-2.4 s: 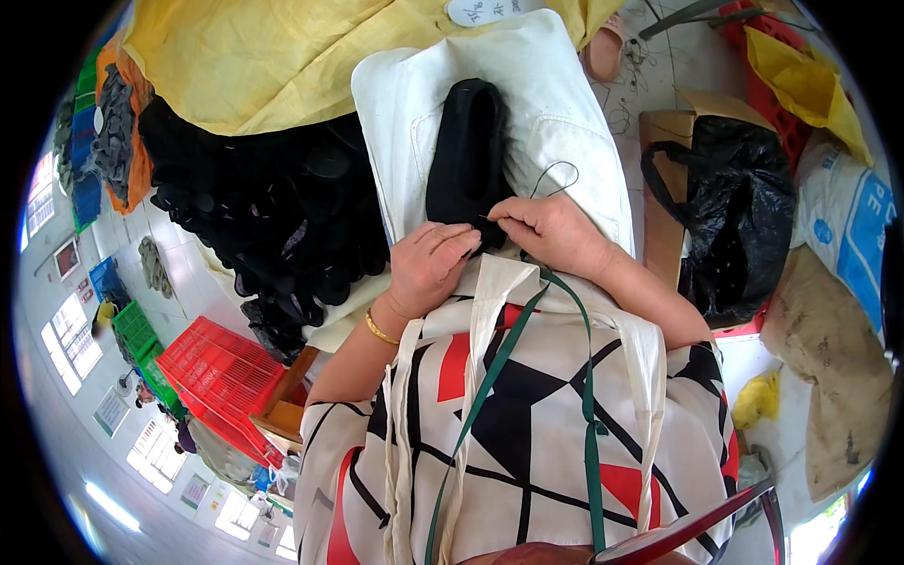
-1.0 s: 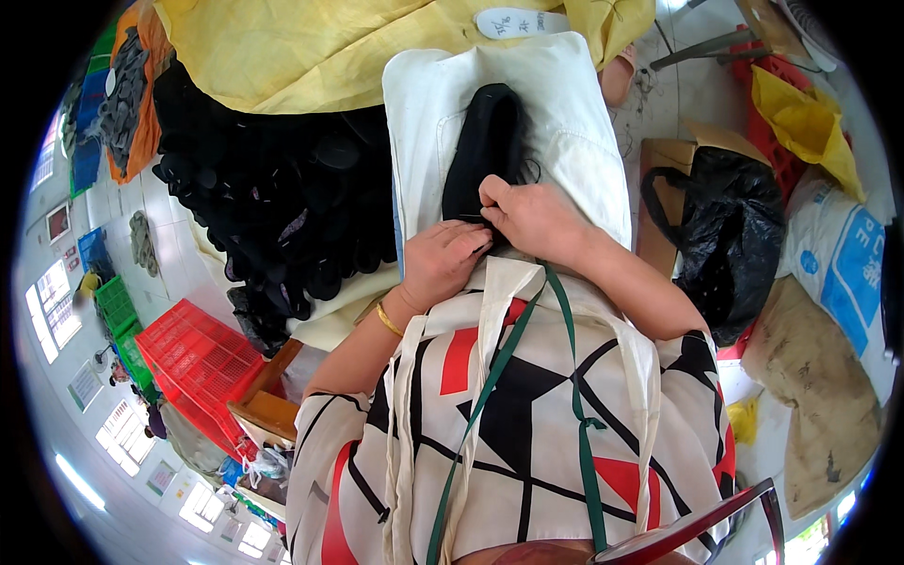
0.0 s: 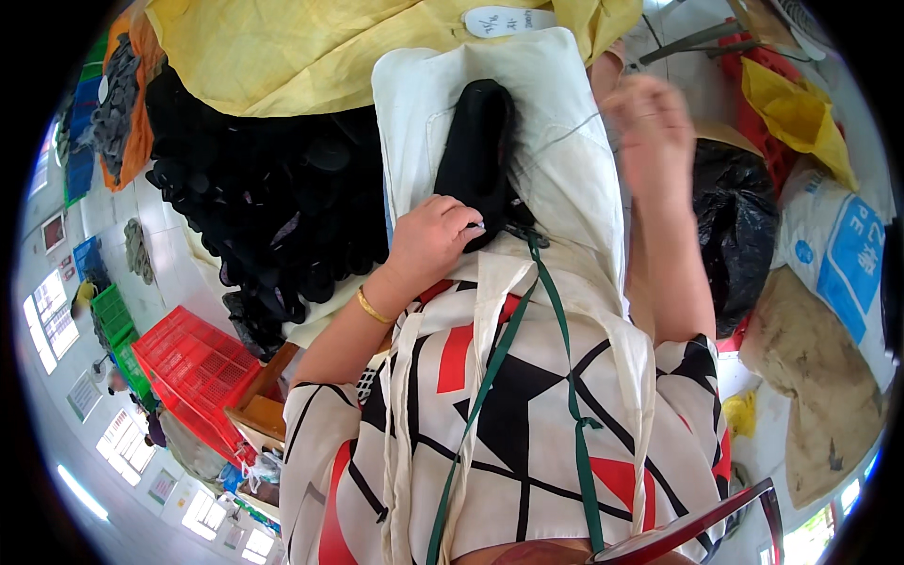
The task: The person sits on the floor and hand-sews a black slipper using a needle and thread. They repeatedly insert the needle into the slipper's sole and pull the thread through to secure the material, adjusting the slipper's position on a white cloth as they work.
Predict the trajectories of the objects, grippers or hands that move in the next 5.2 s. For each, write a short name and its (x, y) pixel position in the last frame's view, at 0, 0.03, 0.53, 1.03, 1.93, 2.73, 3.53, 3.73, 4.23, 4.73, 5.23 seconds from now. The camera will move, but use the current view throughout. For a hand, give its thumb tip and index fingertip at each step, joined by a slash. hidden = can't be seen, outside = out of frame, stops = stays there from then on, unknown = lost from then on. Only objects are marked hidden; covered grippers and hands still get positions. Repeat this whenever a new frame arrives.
black slipper: (475, 160) (476, 161) (475, 161) (475, 160) (474, 160) (471, 142) (477, 158) (476, 159) (474, 155) (466, 155) (462, 145)
sewing needle with black thread: (605, 110) (576, 126) (487, 223) (485, 222) (478, 216) (461, 186) (708, 78) (674, 88) (479, 189) (479, 152) (481, 162)
left hand: (478, 232)/(474, 223) (478, 232)/(474, 223) (468, 230)/(463, 219) (468, 231)/(465, 220) (468, 234)/(465, 216) (470, 242)/(482, 226) (472, 231)/(475, 217) (468, 233)/(473, 219) (467, 232)/(472, 217) (469, 224)/(469, 214) (442, 218)/(417, 212)
right hand: (633, 95)/(628, 88) (597, 106)/(590, 95) (503, 227)/(499, 222) (503, 229)/(498, 224) (483, 219)/(493, 213) (463, 183)/(467, 180) (757, 88)/(732, 64) (698, 92)/(687, 70) (504, 211)/(500, 204) (483, 162)/(497, 170) (485, 166)/(501, 171)

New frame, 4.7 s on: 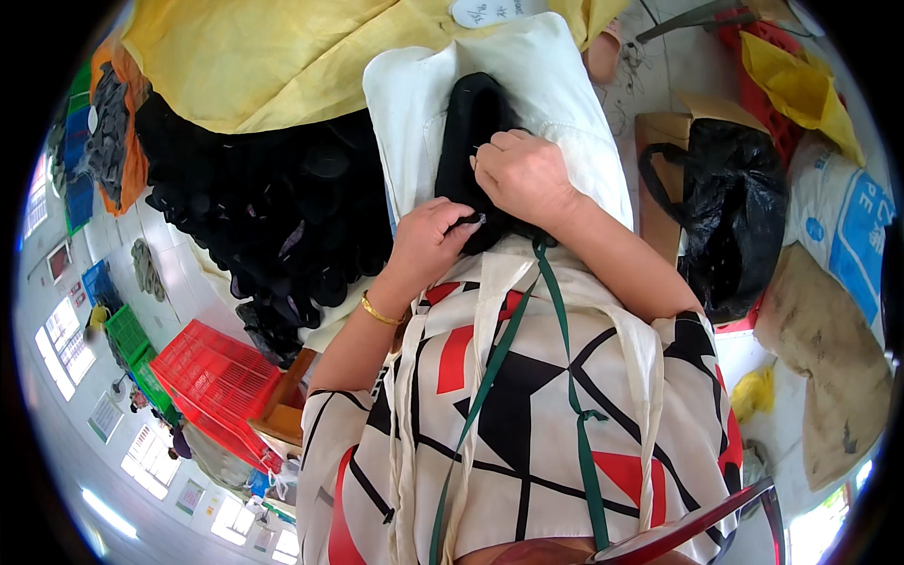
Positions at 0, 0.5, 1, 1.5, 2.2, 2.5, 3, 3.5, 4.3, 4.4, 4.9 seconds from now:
black slipper: (463, 155) (457, 148) (429, 174) (429, 168) (433, 169) (438, 177) (438, 164) (440, 166) (434, 155) (447, 163) (435, 162)
sewing needle with black thread: (476, 153) (478, 166) (572, 142) (416, 138) (426, 144) (440, 124) (454, 74) (499, 122) (478, 174) (451, 214) (467, 160)
left hand: (473, 226)/(472, 216) (444, 222)/(418, 217) (388, 113)/(388, 99) (413, 158)/(396, 151) (417, 166)/(406, 158) (409, 154)/(402, 156) (403, 135)/(399, 161) (398, 145)/(395, 158) (417, 133)/(399, 134) (442, 134)/(401, 140) (401, 138)/(397, 145)
right hand: (481, 162)/(496, 169) (482, 170)/(500, 174) (582, 140)/(589, 138) (428, 143)/(417, 126) (439, 152)/(430, 137) (436, 158)/(446, 145) (446, 54)/(450, 81) (513, 103)/(534, 133) (487, 145)/(480, 174) (449, 195)/(452, 216) (486, 186)/(472, 168)

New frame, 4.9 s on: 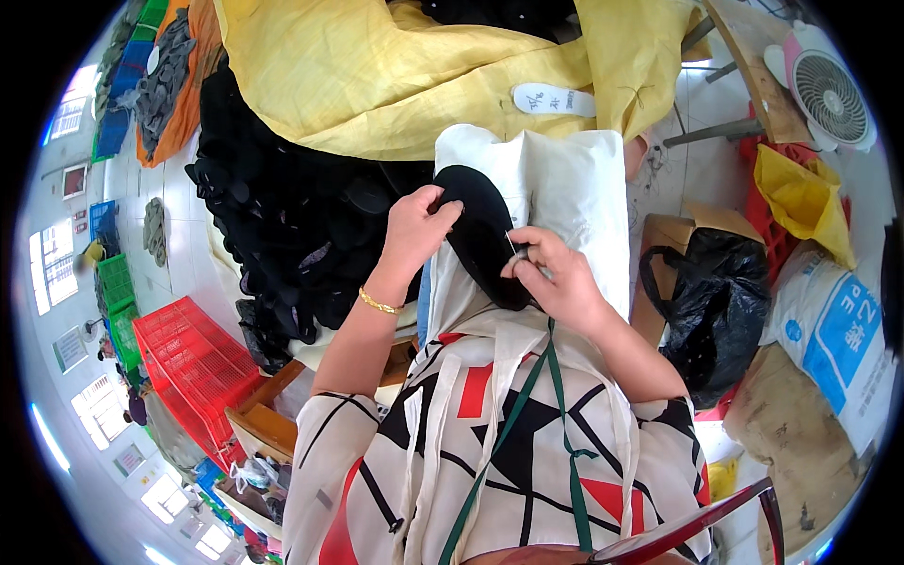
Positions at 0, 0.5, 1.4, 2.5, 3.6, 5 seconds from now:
black slipper: (482, 236) (472, 240) (465, 243) (464, 243) (474, 251) (488, 241)
sewing needle with black thread: (510, 243) (474, 222) (466, 220) (464, 218) (453, 201) (497, 160)
left hand: (457, 206)/(450, 210) (454, 208)/(449, 214) (450, 210)/(450, 216) (450, 206)/(451, 214) (455, 207)/(452, 215) (465, 227)/(463, 202)
right hand: (520, 267)/(513, 250) (488, 231)/(484, 225) (481, 231)/(478, 224) (479, 233)/(480, 226) (460, 198)/(466, 196) (502, 155)/(502, 160)

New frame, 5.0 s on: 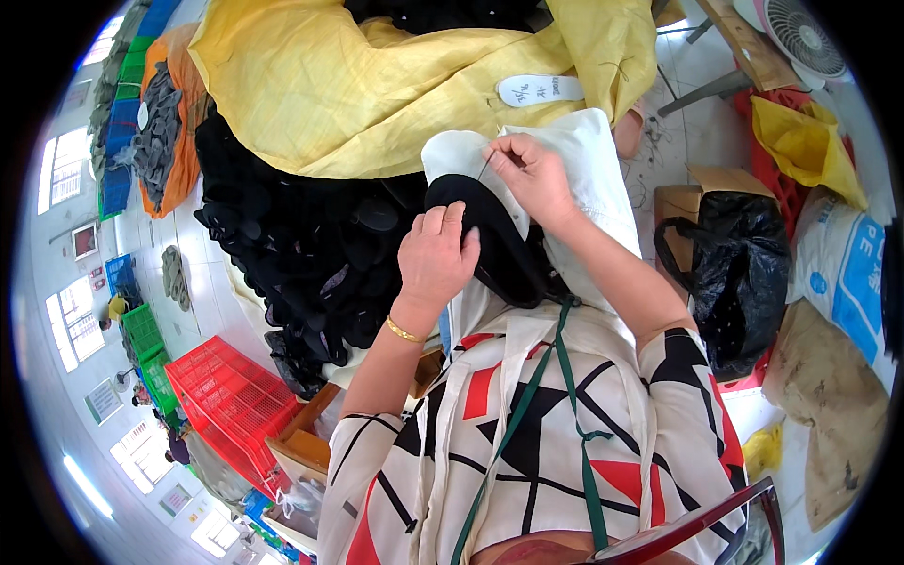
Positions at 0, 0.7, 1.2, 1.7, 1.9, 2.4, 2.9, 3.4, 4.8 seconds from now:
black slipper: (493, 240) (474, 253) (507, 296) (511, 296) (509, 296) (504, 295) (510, 293) (515, 293) (517, 301)
sewing needle with black thread: (489, 160) (499, 226) (577, 250) (635, 257) (557, 253) (523, 252) (647, 218) (670, 223) (548, 259)
left hand: (469, 231)/(462, 207) (467, 210)/(482, 187) (521, 252)/(529, 234) (526, 265)/(515, 270) (522, 265)/(513, 264) (520, 255)/(518, 258) (512, 262)/(511, 265) (533, 255)/(503, 260) (526, 266)/(518, 260)
right hand: (492, 153)/(493, 158) (506, 228)/(514, 253) (578, 254)/(579, 250) (637, 254)/(638, 244) (571, 259)/(570, 250) (537, 252)/(535, 251) (662, 198)/(660, 201) (680, 211)/(677, 214) (562, 264)/(562, 260)

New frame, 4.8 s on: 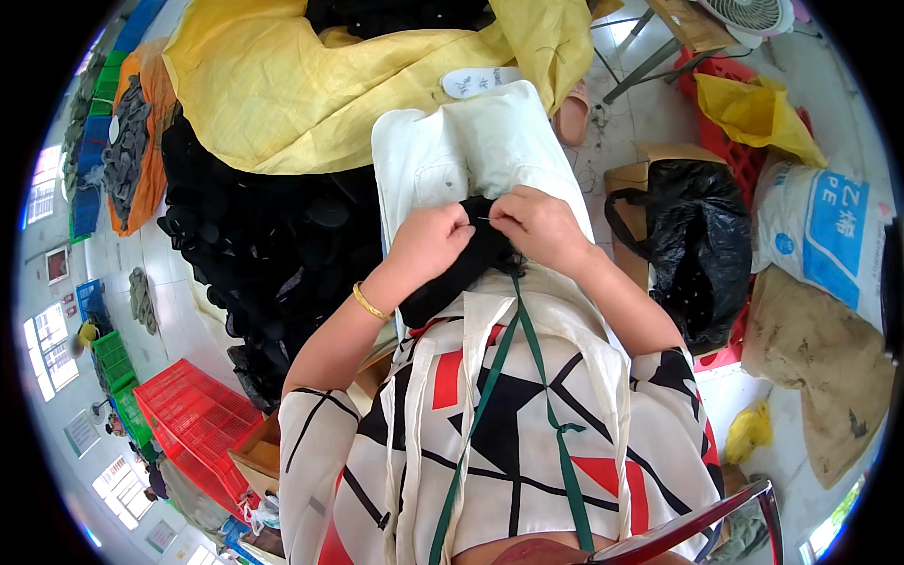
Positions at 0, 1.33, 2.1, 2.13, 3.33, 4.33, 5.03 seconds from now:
black slipper: (460, 266) (460, 261) (461, 257) (461, 257) (457, 262) (459, 265) (455, 223)
sewing needle with black thread: (487, 218) (616, 182) (558, 186) (547, 192) (492, 217) (514, 220) (726, 210)
left hand: (468, 231)/(459, 226) (472, 220)/(469, 219) (475, 211)/(468, 210) (474, 210)/(467, 210) (474, 206)/(474, 210) (474, 214)/(473, 220) (460, 247)/(447, 238)
right hand: (502, 221)/(502, 218) (625, 169)/(624, 172) (566, 171)/(563, 168) (554, 182)/(553, 179) (493, 225)/(515, 219) (521, 225)/(525, 219) (736, 200)/(734, 209)

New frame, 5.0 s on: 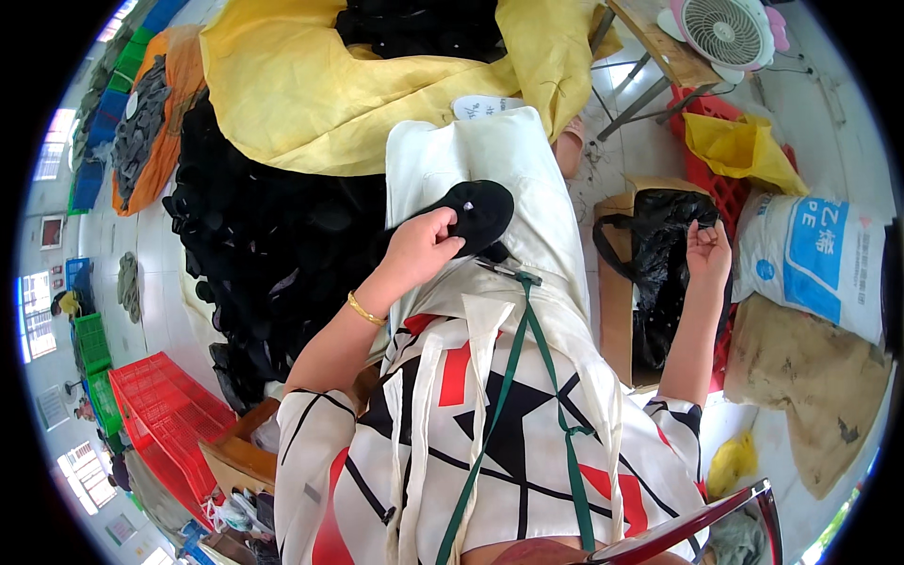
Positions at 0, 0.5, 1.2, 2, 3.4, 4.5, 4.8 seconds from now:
black slipper: (458, 222) (433, 232) (402, 244) (405, 242) (405, 242) (404, 202) (406, 188)
sewing needle with black thread: (705, 226) (487, 210) (448, 222) (461, 213) (470, 201) (458, 165) (466, 161)
left hand: (460, 244)/(449, 235) (435, 264)/(431, 260) (459, 247)/(447, 243) (457, 244)/(446, 246) (461, 240)/(444, 241) (427, 216)/(421, 212) (427, 192)/(414, 202)
right hand: (713, 216)/(712, 225) (486, 218)/(490, 226) (443, 227)/(451, 220) (451, 216)/(462, 215) (465, 201)/(473, 209) (455, 167)/(459, 177) (461, 160)/(467, 178)

